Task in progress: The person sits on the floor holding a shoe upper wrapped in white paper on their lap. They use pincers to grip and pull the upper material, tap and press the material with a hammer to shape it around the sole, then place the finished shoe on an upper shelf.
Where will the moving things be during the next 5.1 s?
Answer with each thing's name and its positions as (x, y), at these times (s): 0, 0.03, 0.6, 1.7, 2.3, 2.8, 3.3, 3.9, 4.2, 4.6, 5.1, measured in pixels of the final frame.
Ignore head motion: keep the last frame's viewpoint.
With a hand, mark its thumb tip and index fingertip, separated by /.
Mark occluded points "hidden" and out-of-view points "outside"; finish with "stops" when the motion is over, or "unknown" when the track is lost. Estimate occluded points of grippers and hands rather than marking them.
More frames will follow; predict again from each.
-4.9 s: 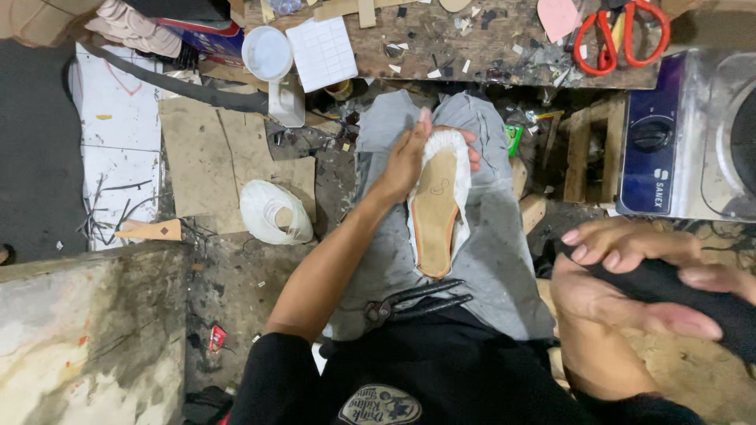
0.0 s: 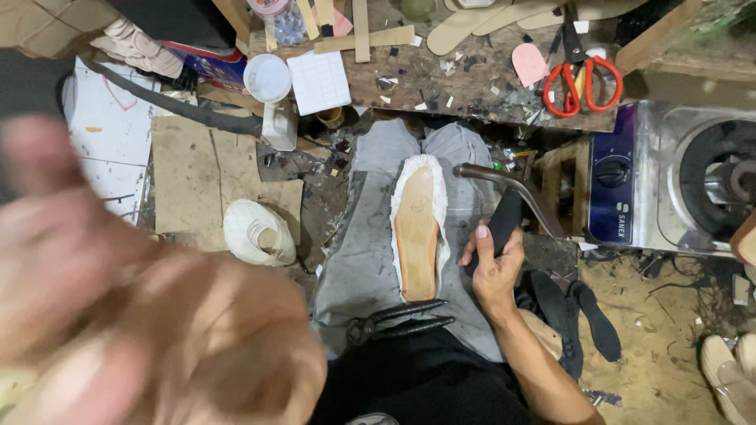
white shoe upper on wooden last: (418, 229) (418, 229) (426, 227) (429, 237) (437, 244) (419, 200) (474, 150) (436, 172) (469, 221) (436, 207) (441, 153)
black-handled hammer: (508, 210) (508, 210) (514, 232) (505, 215) (496, 92) (498, 103) stops
right hand: (481, 228)/(482, 226) (480, 228)/(481, 226) (484, 241)/(490, 238) (480, 232)/(486, 213) (494, 106)/(514, 88) (477, 214)/(446, 183) (449, 235)/(505, 198) (429, 274)/(453, 263) (466, 261)/(514, 190) (433, 203)/(447, 150) (507, 193)/(519, 179)

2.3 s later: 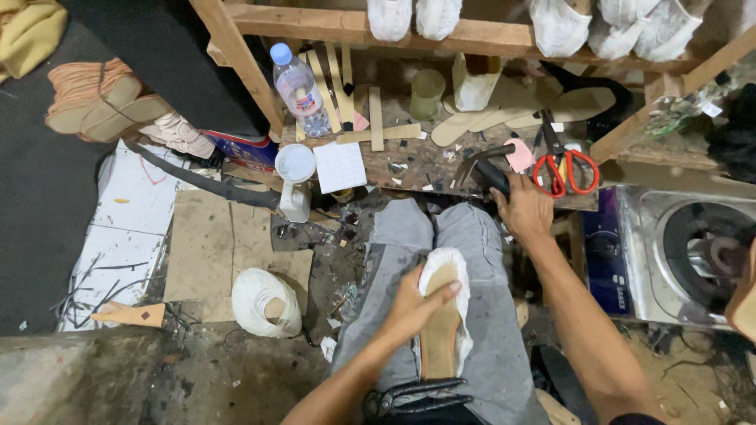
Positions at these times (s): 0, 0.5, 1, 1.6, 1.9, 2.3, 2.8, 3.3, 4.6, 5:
white shoe upper on wooden last: (444, 314) (428, 270) (477, 225) (443, 244) (477, 290) (444, 277) (450, 228) (455, 308) stops
left hand: (454, 283)/(451, 268) (391, 230)/(418, 201) (459, 263)/(455, 214) (424, 244)/(418, 209) (424, 272)/(422, 238) (458, 283)/(459, 216) (468, 271)/(450, 172) (470, 316)/(451, 221) (463, 292)/(461, 245) (463, 301)/(472, 260)
right hand: (490, 186)/(507, 171) (484, 284)/(452, 254) (458, 304)/(509, 269) (440, 344)/(466, 331) (478, 329)/(518, 262) (441, 273)/(453, 225) (510, 264)/(520, 252) (460, 272)/(460, 274) (459, 273)/(455, 264) (472, 288)/(467, 276)

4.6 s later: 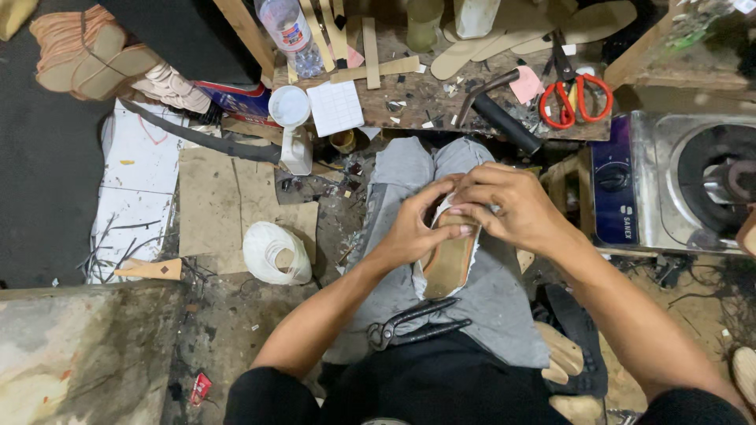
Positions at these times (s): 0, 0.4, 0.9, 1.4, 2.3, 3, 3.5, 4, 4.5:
white shoe upper on wooden last: (448, 248) (452, 248) (468, 185) (438, 126) (448, 137) (431, 138) (445, 207) (445, 223) (460, 164)
black metal pincers: (412, 325) (412, 325) (412, 325) (401, 329) (485, 194) (463, 194) (467, 315) stops
left hand: (466, 232)/(464, 186) (466, 241)/(475, 199) (461, 212)/(483, 179) (453, 154)/(457, 100) (441, 162)/(468, 116) (421, 166)/(445, 124) (455, 229)/(469, 222) (438, 243)/(468, 242) (459, 196)/(480, 153)
right hand: (461, 211)/(456, 202) (474, 226)/(468, 213) (467, 213)/(491, 167) (407, 345)/(404, 308) (472, 223)/(485, 204) (471, 234)/(472, 215) (496, 214)/(487, 200) (463, 196)/(437, 194) (480, 109)/(468, 81)

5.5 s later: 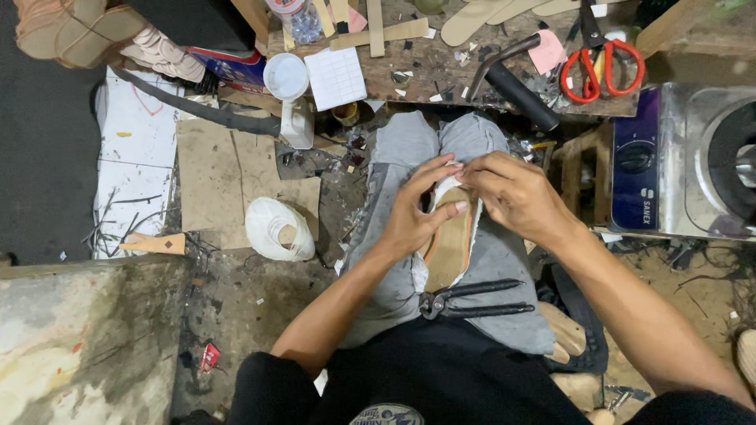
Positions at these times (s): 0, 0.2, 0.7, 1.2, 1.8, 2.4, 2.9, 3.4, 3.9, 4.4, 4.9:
white shoe upper on wooden last: (448, 234) (447, 233) (446, 235) (443, 230) (478, 184) (463, 202) (446, 209) (448, 214) (449, 221) (458, 159) (449, 200)
black-handled hammer: (513, 90) (513, 90) (513, 90) (513, 90) (513, 90) (513, 90) (524, 99) (550, 236) (514, 81) stops
left hand: (463, 208)/(459, 170) (460, 205)/(460, 168) (458, 204)/(456, 170) (456, 196)/(454, 159) (484, 214)/(464, 129) (478, 176)/(475, 120) (463, 184)/(448, 130) (464, 187)/(450, 135) (467, 196)/(454, 146) (479, 191)/(445, 106) (466, 218)/(404, 148)
right hand: (476, 190)/(462, 177) (473, 192)/(463, 180) (456, 183)/(449, 165) (445, 181)/(439, 154) (470, 223)/(519, 163) (532, 107)/(548, 86) (509, 120)/(518, 114) (494, 225)/(506, 210) (503, 92)/(524, 80) (528, 142)/(523, 99) (464, 221)/(483, 192)

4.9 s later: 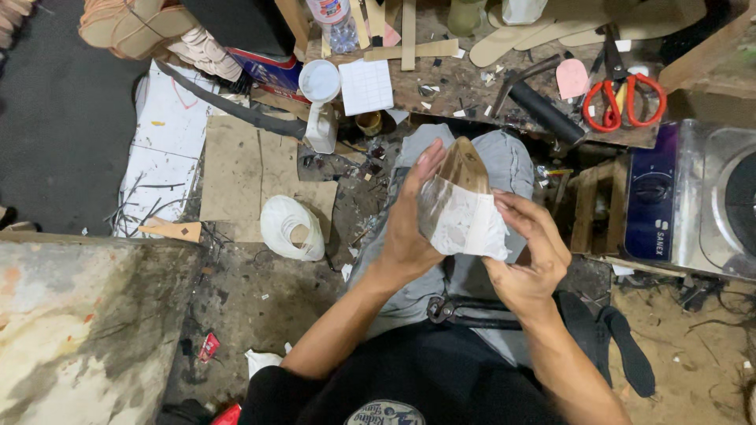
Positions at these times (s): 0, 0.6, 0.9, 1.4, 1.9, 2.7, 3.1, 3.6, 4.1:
white shoe upper on wooden last: (463, 210) (457, 215) (447, 205) (451, 194) (463, 173) (463, 176) (468, 171) (469, 158) (468, 153)
black metal pincers: (475, 313) (475, 313) (475, 313) (475, 313) (467, 318) (459, 234) (451, 221) (461, 204) (473, 195)
left hand: (479, 230)/(425, 155) (467, 239)/(426, 180) (430, 246)/(412, 155) (387, 167)/(408, 171) (415, 191)/(411, 150) (429, 207)/(443, 179) (425, 193)/(437, 165) (440, 174)/(445, 143) (446, 173)/(463, 136)
right hand: (476, 232)/(497, 205) (465, 239)/(490, 208) (481, 216)/(487, 168) (500, 216)/(497, 168) (461, 333)/(459, 305) (448, 247)/(449, 237) (442, 221)/(457, 220) (465, 219)/(472, 203) (482, 212)/(488, 198)

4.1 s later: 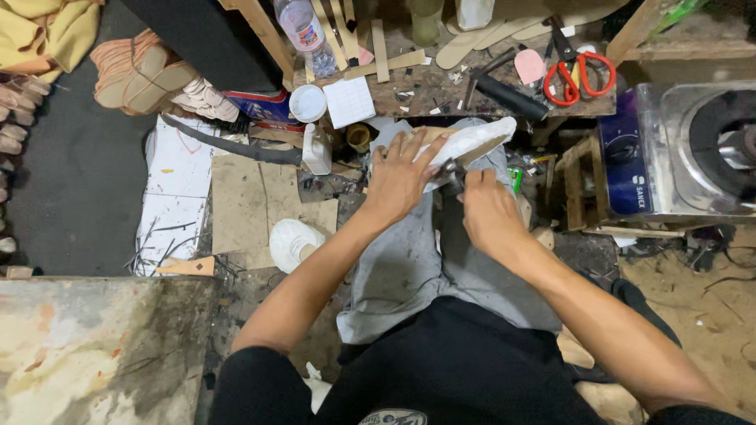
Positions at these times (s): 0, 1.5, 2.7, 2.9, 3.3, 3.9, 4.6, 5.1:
white shoe upper on wooden last: (451, 149) (441, 155) (441, 165) (440, 168) (444, 167) (441, 159) (455, 154) (454, 154)
black-handled hammer: (502, 92) (502, 92) (520, 79) (601, 88) (539, 185) (514, 162) (460, 181) (480, 161)
black metal pincers: (461, 183) (479, 182) (475, 302) stops
left hand: (434, 170)/(444, 133) (451, 163)/(459, 133) (438, 175)/(452, 139) (435, 176)/(452, 146) (439, 176)/(450, 148) (418, 174)/(410, 137) stops
right hand: (474, 201)/(478, 187) (466, 199)/(478, 197) (510, 79)/(517, 79) (556, 127)/(565, 120) (502, 189)/(503, 191) (496, 174)/(499, 178) (456, 198)/(463, 197) (473, 177)/(476, 177)

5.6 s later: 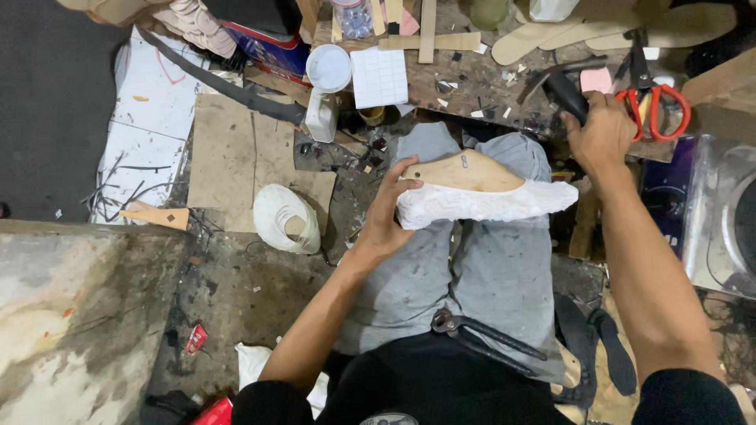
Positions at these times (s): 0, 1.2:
white shoe upper on wooden last: (482, 191) (471, 171)
left hand: (431, 217)/(421, 180) (428, 201)/(438, 157)
right hand: (563, 102)/(586, 81) (452, 253)/(450, 241)

